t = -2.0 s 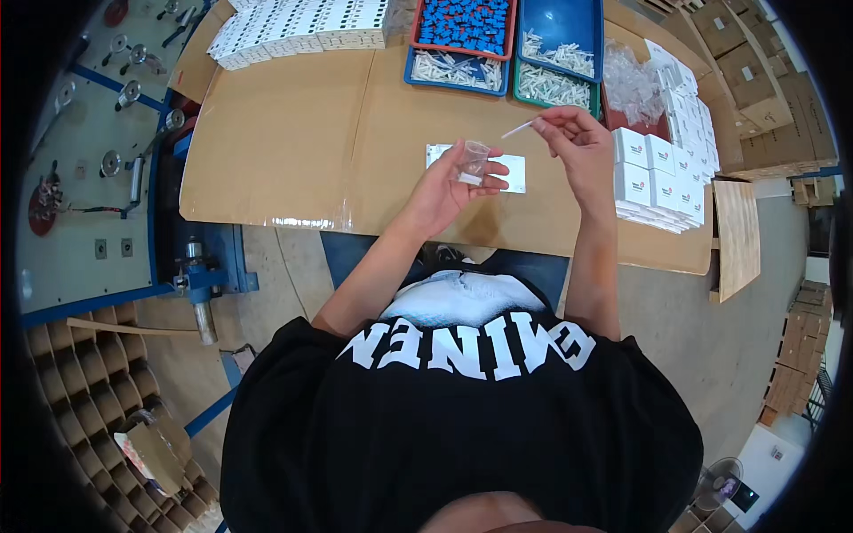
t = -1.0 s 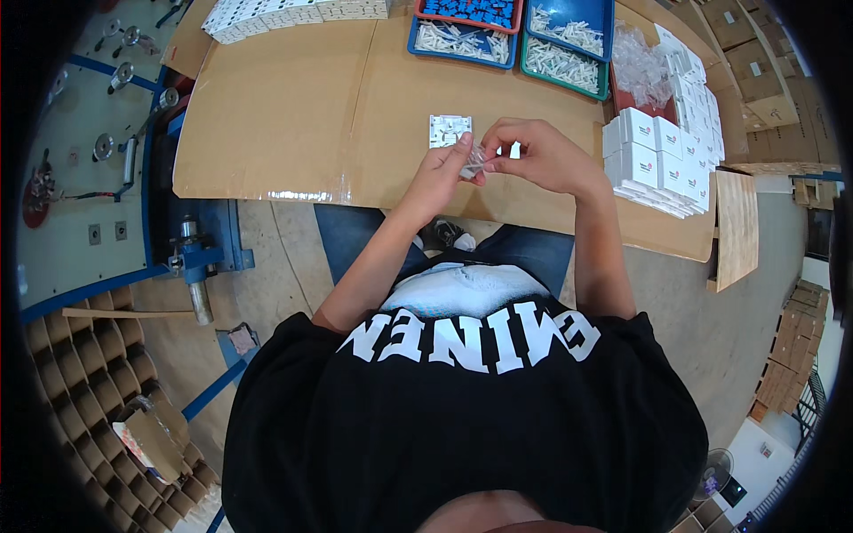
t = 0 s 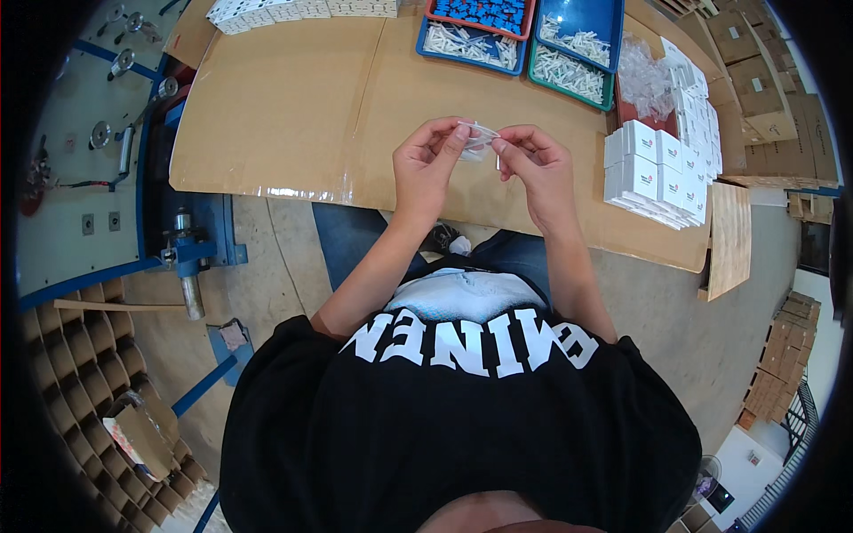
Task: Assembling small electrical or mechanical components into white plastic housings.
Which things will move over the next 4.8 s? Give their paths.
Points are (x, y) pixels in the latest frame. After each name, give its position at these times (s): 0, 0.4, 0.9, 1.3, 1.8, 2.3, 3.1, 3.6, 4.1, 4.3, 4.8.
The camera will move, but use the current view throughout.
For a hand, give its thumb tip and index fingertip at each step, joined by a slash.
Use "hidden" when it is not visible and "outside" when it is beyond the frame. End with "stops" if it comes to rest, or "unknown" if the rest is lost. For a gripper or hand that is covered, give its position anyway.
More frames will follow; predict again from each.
small clear plastic bag: (476, 141) (475, 140) (475, 134) (479, 126) (476, 116) (470, 120) (471, 142) (477, 155) stops
left hand: (463, 130)/(467, 123) (461, 128)/(468, 120) (463, 121)/(469, 114) (466, 111)/(472, 107) (468, 107)/(470, 103) (466, 110)/(466, 104) (466, 135)/(467, 132) (448, 144)/(466, 152) (468, 155)/(475, 149) (463, 149)/(471, 137) (467, 146)/(470, 127)
right hand: (496, 145)/(494, 137) (495, 139)/(494, 133) (500, 132)/(496, 126) (498, 122)/(496, 117) (490, 114)/(488, 109) (488, 119)/(485, 114) (480, 142)/(479, 138) (499, 172)/(496, 162) (498, 167)/(500, 150) (495, 160)/(497, 137) (494, 156)/(492, 133)

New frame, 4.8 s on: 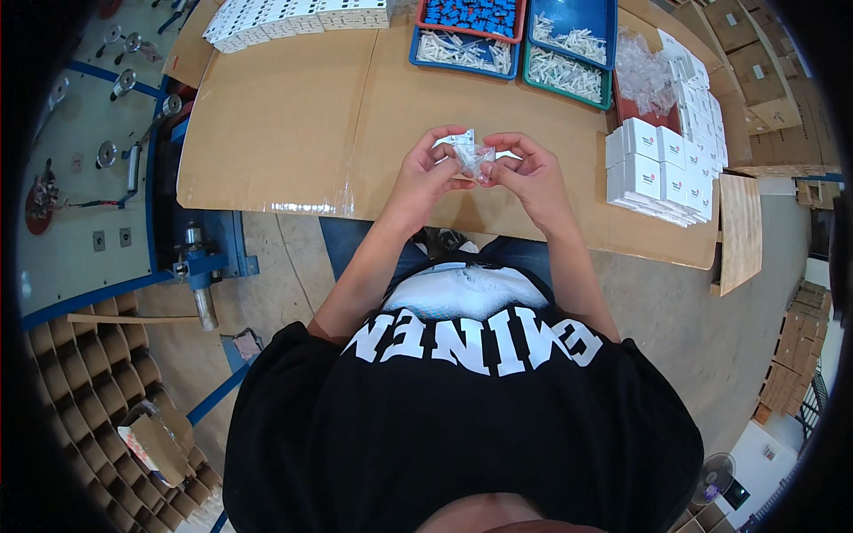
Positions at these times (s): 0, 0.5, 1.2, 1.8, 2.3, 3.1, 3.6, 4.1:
small clear plastic bag: (475, 160) (475, 150) (476, 155) (477, 155) (471, 152) (456, 148) stops
white square housing base: (456, 139) (456, 139) (456, 139) (456, 139) (456, 139) (456, 139) (449, 156) (450, 151)
left hand: (461, 157)/(463, 137) (461, 152)/(457, 134) (462, 158)/(463, 142) (470, 166)/(470, 147) (457, 149)/(465, 143) (444, 150)/(443, 146) (449, 164)/(452, 153) (454, 175)/(452, 159)
right hand: (488, 165)/(486, 142) (490, 163)/(489, 137) (490, 163)/(484, 139) (499, 157)/(493, 142) (489, 151)/(481, 145) (467, 150)/(467, 147) (472, 159)/(471, 158) (472, 157)/(473, 155)

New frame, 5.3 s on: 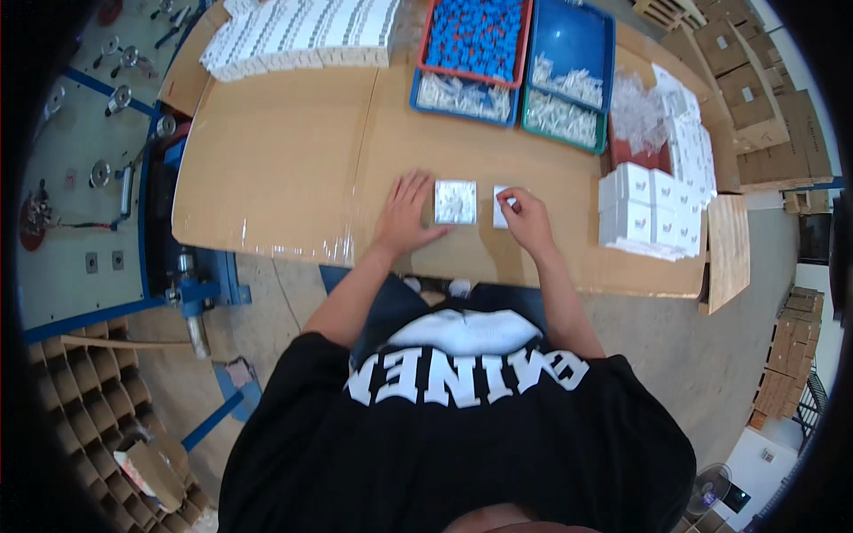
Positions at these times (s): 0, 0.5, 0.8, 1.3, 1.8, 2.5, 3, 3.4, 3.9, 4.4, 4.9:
small blue component: hidden hidden hidden outside outside (537, 41) (570, 111) (561, 149) (533, 174) (460, 197) (450, 197)
left hand: (451, 223)/(433, 174) (451, 230)/(433, 185) (453, 229)/(433, 186) (454, 228)/(433, 185) (453, 229)/(433, 187) (451, 225)/(432, 181) (450, 229)/(431, 184) (450, 229)/(433, 187) stops
right hand: (504, 200)/(503, 195) (516, 40)/(514, 34) (485, 1)/outside outside outside (559, 49)/(543, 23) (597, 113)/(565, 94) (590, 154)/(559, 136) (558, 177)/(525, 165) (459, 205)/(463, 193) (450, 204)/(451, 193)

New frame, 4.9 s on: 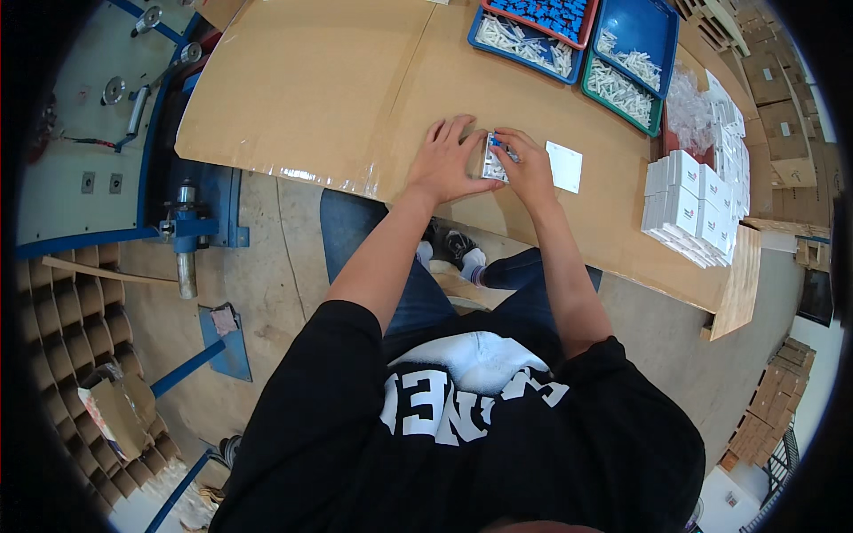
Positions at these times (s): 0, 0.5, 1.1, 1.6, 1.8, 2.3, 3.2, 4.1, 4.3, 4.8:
small clear plastic bag: (494, 164) (493, 158) (492, 150) (490, 207) (501, 220) (501, 224) hidden hidden hidden hidden
white square housing base: (497, 159) (497, 159) (493, 149) (490, 206) (503, 220) (504, 225) (496, 231) stops
white square housing cover: (564, 167) (564, 167) (560, 162) (602, 221) (600, 228) (601, 234) (525, 259) (521, 259) (520, 257) (517, 253)
small blue component: (497, 141) (494, 140) (478, 131) (509, 187) (526, 204) (528, 216) hidden hidden hidden hidden
left hand: (499, 184)/(482, 130) (496, 183)/(483, 131) (489, 167)/(471, 125) (478, 196)/(501, 167) (500, 225)/(520, 183) (482, 200)/(524, 191) (496, 209)/(528, 213) (499, 211)/(525, 213) (497, 210)/(525, 210) (493, 212)/(520, 209)
right hand: (496, 148)/(498, 137) (496, 154)/(499, 140) (557, 173)/(577, 175) (619, 216)/(604, 195) (632, 223)/(603, 191) (637, 226)/(605, 190) (501, 273)/(515, 234) (501, 273)/(511, 237) (497, 273)/(510, 236) (496, 279)/(507, 240)

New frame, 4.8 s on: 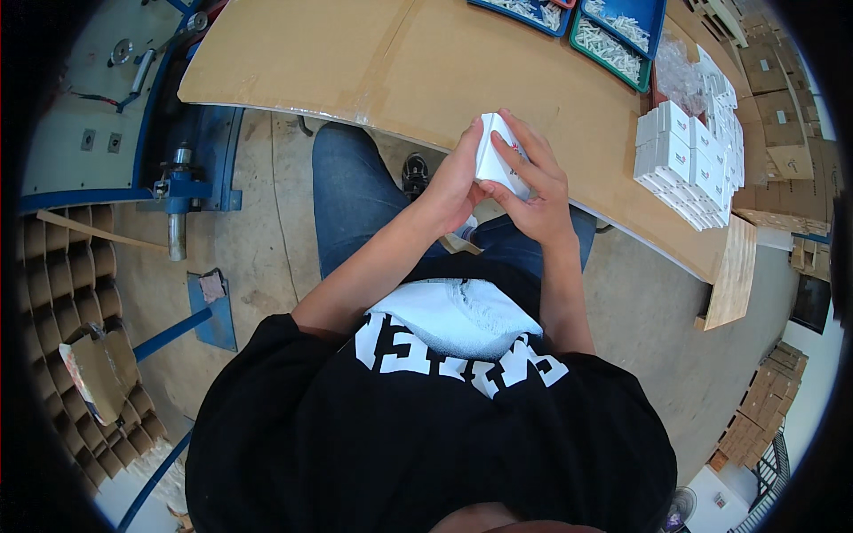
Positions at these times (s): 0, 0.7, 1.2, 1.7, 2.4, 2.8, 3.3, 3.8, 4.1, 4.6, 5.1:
white square housing base: (484, 147) (486, 154) (485, 153) (546, 131) (523, 160) (526, 155) (535, 156) (519, 158) (505, 138) outside outside
white square housing cover: (503, 155) (501, 160) (499, 158) (531, 152) (522, 179) (521, 181) (549, 152) (492, 35) outside outside outside
left hand: (478, 120)/(507, 127) (480, 126)/(509, 125) (481, 123)/(509, 122) (502, 150)/(502, 118) (507, 172)/(517, 147) (510, 162)/(520, 148) (485, 129)/(510, 129) (403, 115)/(379, 133) (348, 69)/(335, 84) (306, 48)/(304, 54) (326, 43)/(303, 35)
right hand: (482, 186)/(492, 140) (486, 194)/(491, 144) (485, 195)/(486, 147) (550, 156)/(549, 137) (523, 184)/(529, 161) (526, 177)/(530, 159) (493, 173)/(531, 133) (514, 164)/(534, 135) (513, 139)/(518, 121) outside outside

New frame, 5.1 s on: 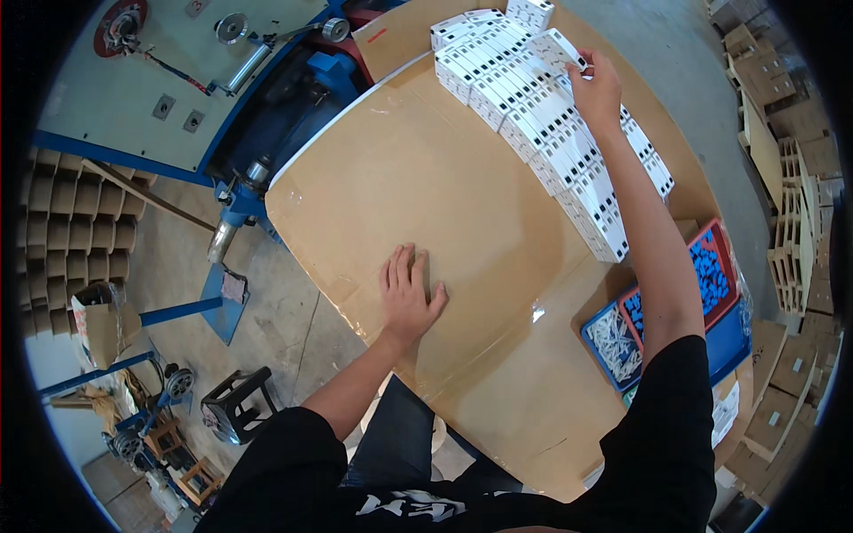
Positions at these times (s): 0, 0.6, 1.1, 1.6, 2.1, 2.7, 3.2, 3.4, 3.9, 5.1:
white square housing base: (557, 55) (520, 13) stops
white square housing cover: (564, 47) (523, 6) (523, 5) (520, 8) (520, 8) (520, 8) hidden hidden hidden hidden
white square housing with logo: hidden hidden hidden hidden hidden hidden hidden (628, 522) (628, 522) outside
left hand: (440, 285)/(423, 253) (442, 294)/(425, 261) (444, 294)/(426, 261) (438, 288)/(422, 254) (441, 276)/(424, 247) (467, 333)/(458, 311) (479, 410)/(491, 399) stops
right hand: (568, 66)/(578, 55) (531, 23)/(538, 14) (527, 24)/(536, 11) (505, 215)/(509, 209) (496, 395)/(498, 390) (503, 436)/(505, 432) (500, 430)/(503, 424) (520, 439)/(522, 434) (624, 503)/(614, 496) outside

